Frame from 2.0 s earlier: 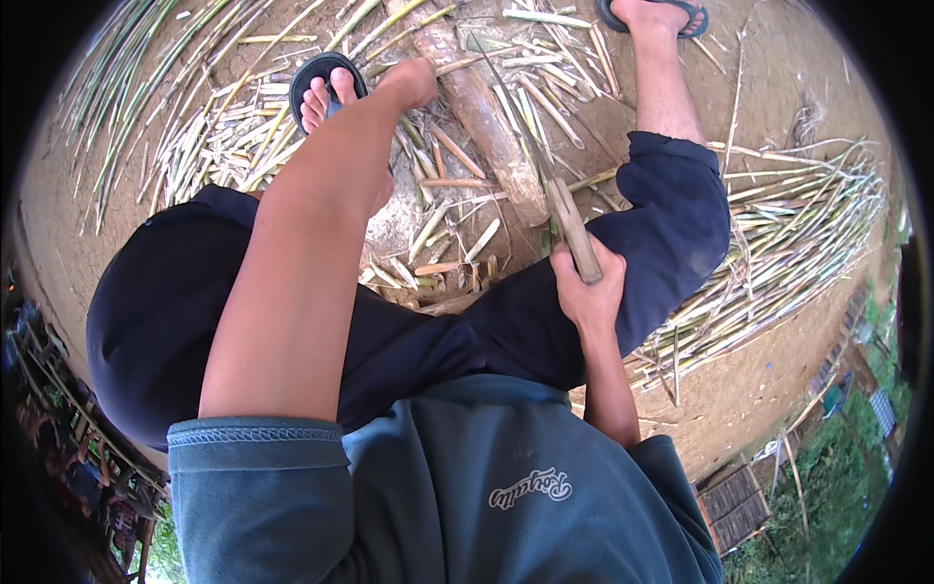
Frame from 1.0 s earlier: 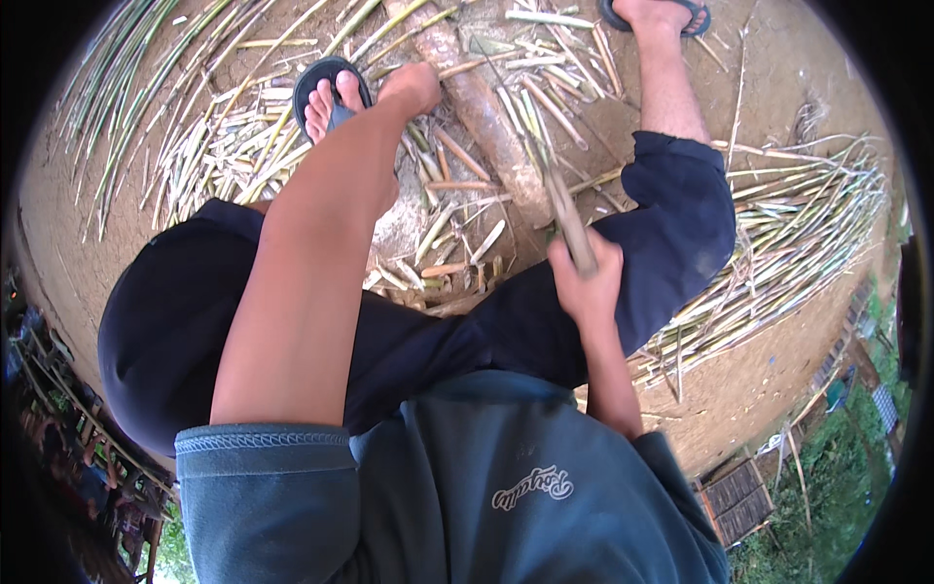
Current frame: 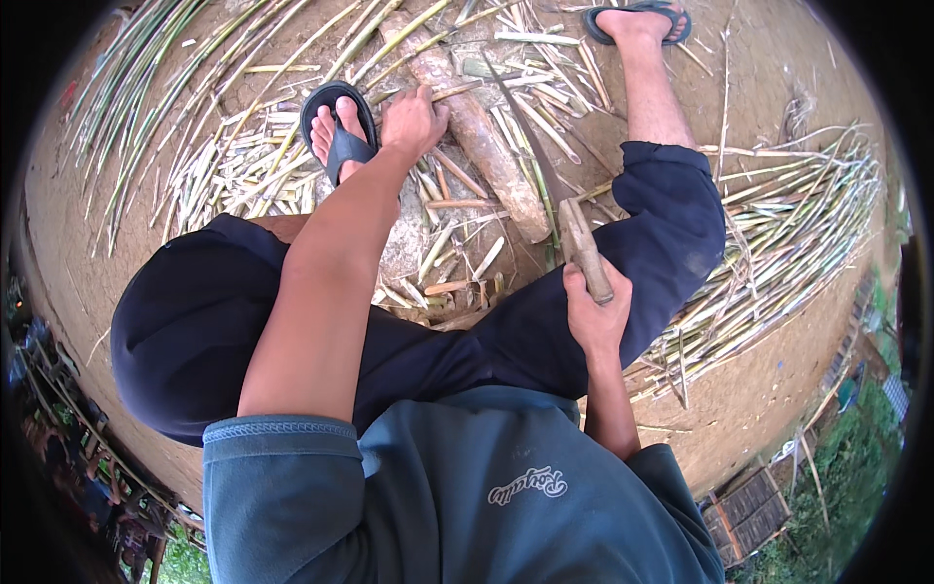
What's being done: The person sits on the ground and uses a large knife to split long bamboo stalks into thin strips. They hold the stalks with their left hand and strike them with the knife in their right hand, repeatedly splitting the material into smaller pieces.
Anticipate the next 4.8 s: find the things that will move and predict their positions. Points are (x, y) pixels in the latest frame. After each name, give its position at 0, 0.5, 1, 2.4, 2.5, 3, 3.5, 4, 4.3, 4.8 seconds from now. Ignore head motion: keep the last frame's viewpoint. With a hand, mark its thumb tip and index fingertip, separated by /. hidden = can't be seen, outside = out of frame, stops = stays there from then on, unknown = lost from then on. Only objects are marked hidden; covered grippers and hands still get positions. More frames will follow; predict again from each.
hand saw with wooden handle: (552, 181) (543, 185) (536, 181) (536, 146) (537, 156) (531, 181) (569, 171) (548, 114) (556, 120) (556, 120)
short bamboo piece: (455, 91) (451, 86) (454, 88) (441, 75) (446, 82) (449, 81) (454, 80) (438, 81) stops
left hand: (435, 102)/(425, 96) (421, 103)/(424, 90) (417, 104)/(427, 89) (410, 93)/(410, 83) (412, 95)/(414, 83) (417, 94)/(418, 78) (430, 93)/(421, 83) (411, 96)/(405, 90) (424, 97)/(416, 87) (423, 96)/(412, 86)
right hand: (570, 267)/(568, 269) (563, 271)/(563, 273) (556, 265)/(559, 270) (553, 235)/(554, 236) (554, 238)/(554, 240) (551, 267)/(554, 270) (568, 249)/(568, 247) (517, 145)/(527, 138) (482, 76)/(486, 65) (482, 74)/(483, 80)

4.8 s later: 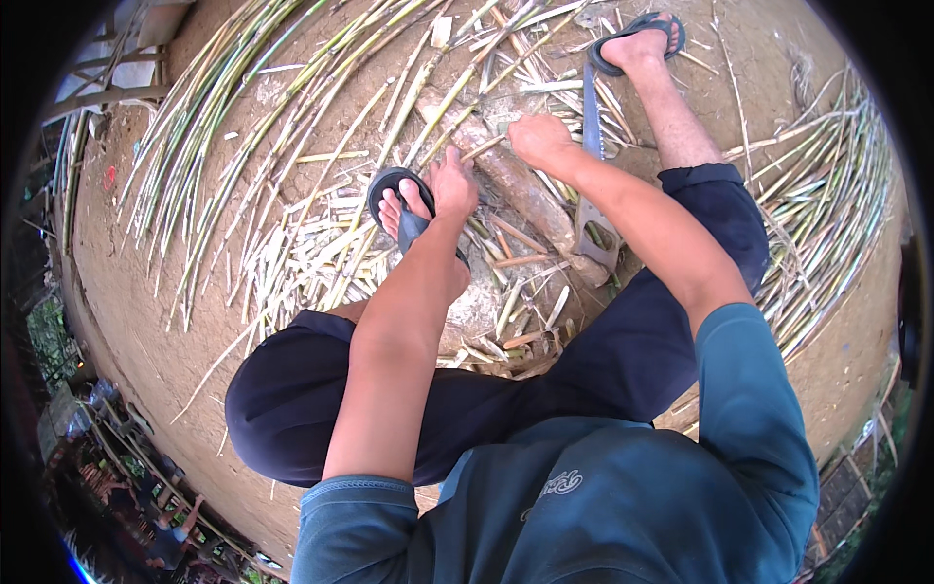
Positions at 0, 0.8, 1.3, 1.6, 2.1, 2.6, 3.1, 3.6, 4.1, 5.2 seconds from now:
short bamboo piece: (486, 146) (484, 151) (470, 143) (479, 150) (463, 157) (458, 150) (445, 138) (445, 138) hidden hidden
long yellow-green bamboo stalk: hidden (452, 97) (452, 97) (452, 97) (452, 97) (452, 97) (449, 96) (405, 103) (377, 93) (412, 110)
left hand: (471, 163)/(459, 156) (469, 158)/(452, 163) (458, 153)/(447, 156) (465, 158)/(450, 163) (479, 163)/(456, 164) (473, 159)/(451, 160) (445, 130)/(431, 124) (421, 147)/(413, 144) (348, 118)/(340, 140) (413, 152)/(407, 147)
right hand: (519, 135)/(522, 139) (527, 140)/(525, 163) (597, 124)/(603, 133) (522, 149)/(519, 136) (516, 155)/(512, 157) (560, 150)/(568, 154) (588, 206)/(584, 201) (514, 161)/(527, 156) (437, 38)/(438, 37) (587, 248)/(585, 240)

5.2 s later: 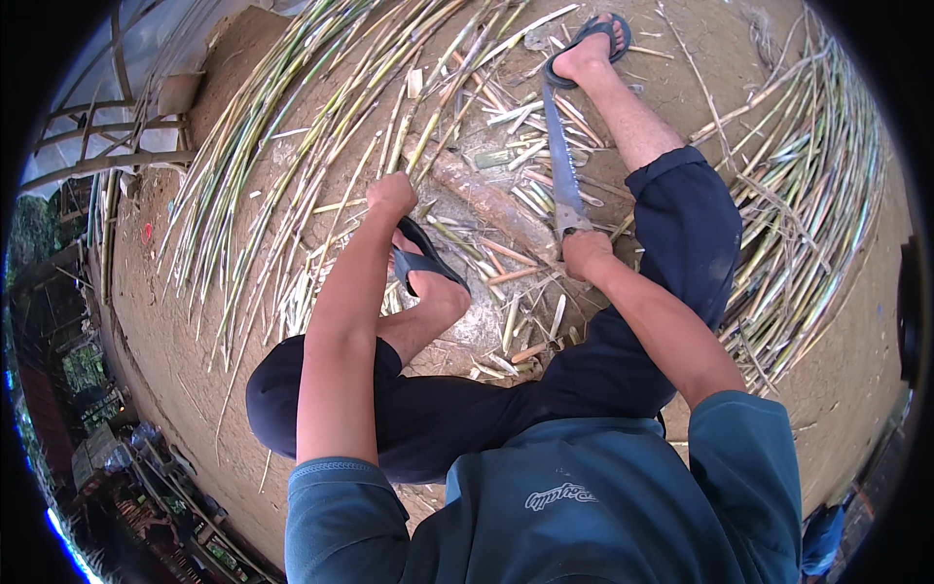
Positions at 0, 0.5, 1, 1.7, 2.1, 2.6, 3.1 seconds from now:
hand saw with wooden handle: (565, 182) (577, 172) (558, 205) (537, 222) (523, 232) (525, 229) (576, 187)
long yellow-green bamboo stalk: (397, 158) (408, 179) (436, 190) hidden hidden hidden hidden
left hand: (407, 195)/(402, 191) (410, 217)/(407, 204) (426, 212)/(422, 201) (453, 185)/(454, 185) (454, 181)/(456, 180) (454, 172)/(455, 165) (390, 130)/(379, 118)
right hand: (576, 256)/(575, 250) (582, 220)/(594, 213) (614, 287)/(616, 283) (605, 276)/(604, 274) (594, 259)/(596, 254) (591, 256)/(599, 249) (636, 255)/(635, 254)

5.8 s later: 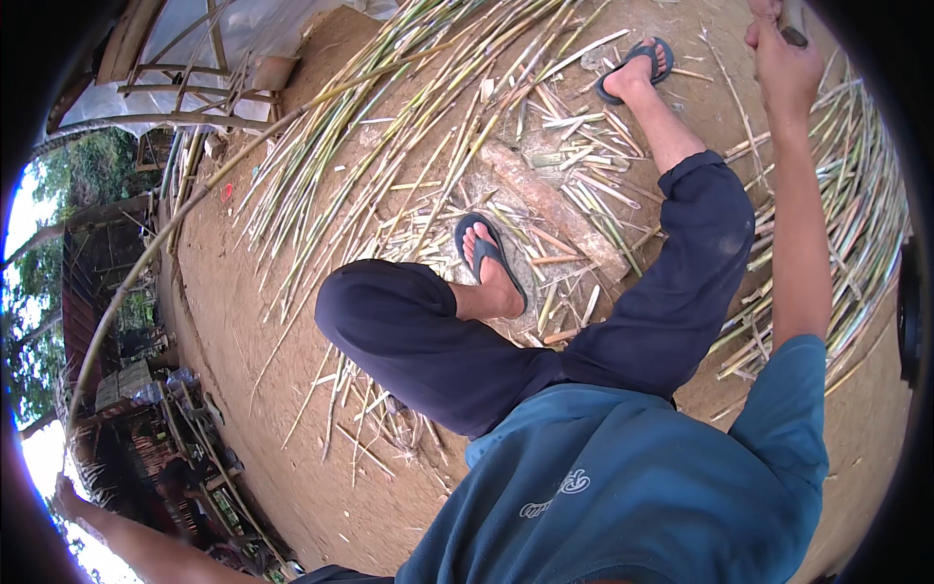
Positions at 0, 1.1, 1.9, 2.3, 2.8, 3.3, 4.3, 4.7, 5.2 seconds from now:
hand saw with wooden handle: (792, 18) (631, 139) (648, 255) (591, 201) (572, 198) (585, 210) (589, 209) (591, 210) (581, 200)
long green bamboo stalk: (197, 197) (499, 197) (531, 148) (521, 183) (504, 182) (504, 197) stops
left hand: (61, 471)/(65, 478) (286, 282)/(288, 283) (521, 161)/(518, 154) (504, 200)/(499, 186) (526, 159)/(520, 159) (529, 162)/(528, 161) (529, 163)/(530, 170) stops

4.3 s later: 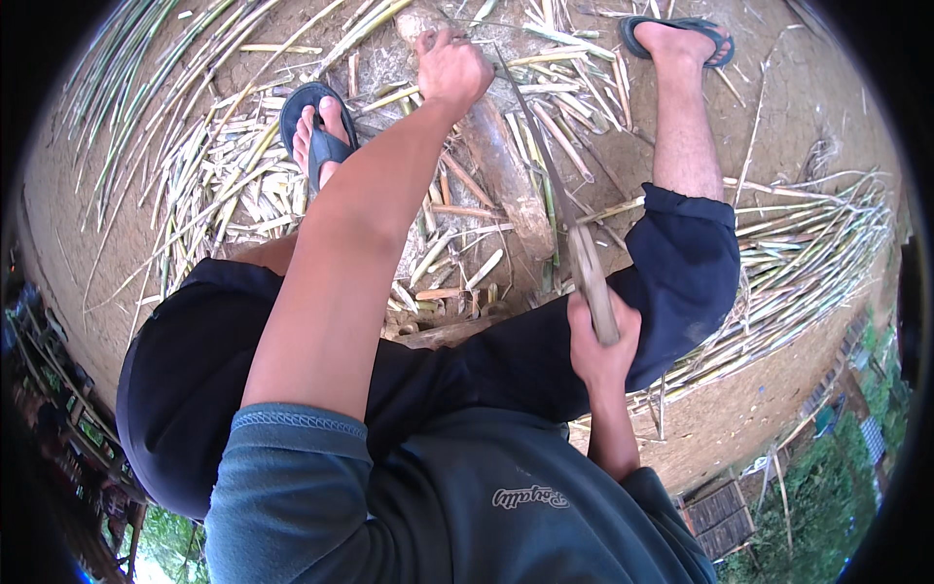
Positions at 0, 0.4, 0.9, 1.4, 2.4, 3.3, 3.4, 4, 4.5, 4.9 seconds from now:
hand saw with wooden handle: (565, 204) (565, 203) (557, 180) (558, 159) (546, 162) (557, 153) (556, 153) (544, 145) (548, 153) (551, 156)
left hand: (477, 61)/(468, 68) (480, 59)/(472, 64) (478, 63)/(469, 65) (480, 64)/(472, 68) (485, 71)/(479, 69) (506, 84)/(503, 76) (503, 82)/(499, 77) (489, 73)/(487, 70) (502, 62)/(484, 66) (507, 70)/(481, 63)
right hand: (578, 292)/(579, 300) (577, 280)/(577, 286) (573, 269)/(575, 272) (571, 249)/(573, 255) (557, 241)/(561, 246) (562, 224)/(563, 224) (561, 225)/(561, 225) (543, 208)/(542, 210) (543, 224)/(545, 230) (548, 232)/(552, 244)

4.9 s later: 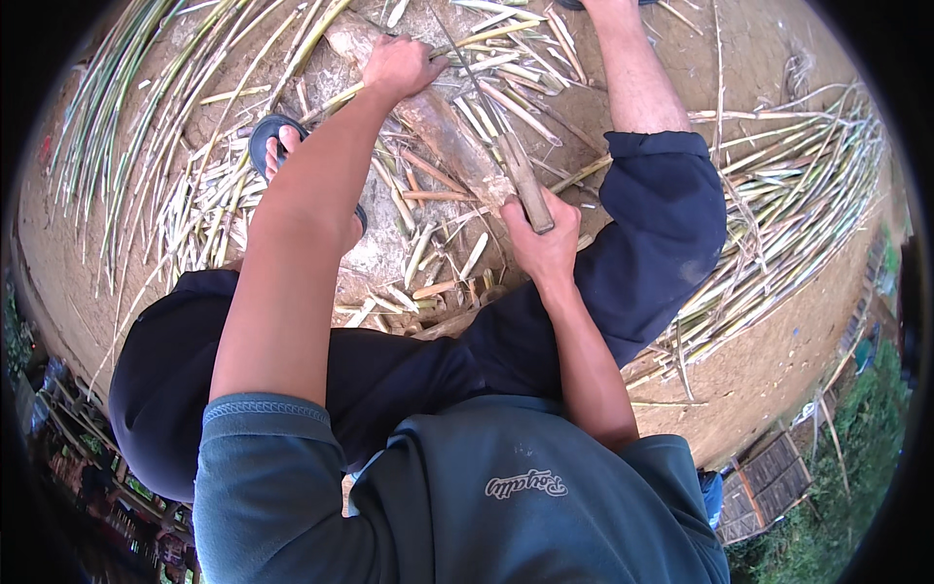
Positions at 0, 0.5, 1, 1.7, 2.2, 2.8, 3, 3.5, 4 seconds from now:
hand saw with wooden handle: (496, 126) (503, 135) (512, 144) (520, 155) (491, 96) (493, 118) (494, 130) (502, 111) (507, 113)
long green bamboo stalk: (358, 89) (366, 82) stops
left hand: (446, 58)/(422, 58) (449, 58)/(424, 63) (447, 57)/(425, 62) (442, 53)/(421, 63) (449, 57)/(430, 63) (440, 45)/(420, 55) (446, 60)/(427, 67) (453, 57)/(443, 55) (442, 52)/(439, 47)
right hand: (511, 201)/(521, 212) (522, 216)/(530, 226) (526, 221)/(534, 228) (526, 233)/(532, 231) (509, 184)/(521, 189) (506, 193)/(516, 195) (502, 202)/(512, 208) (520, 188)/(527, 195) (527, 185)/(531, 186)

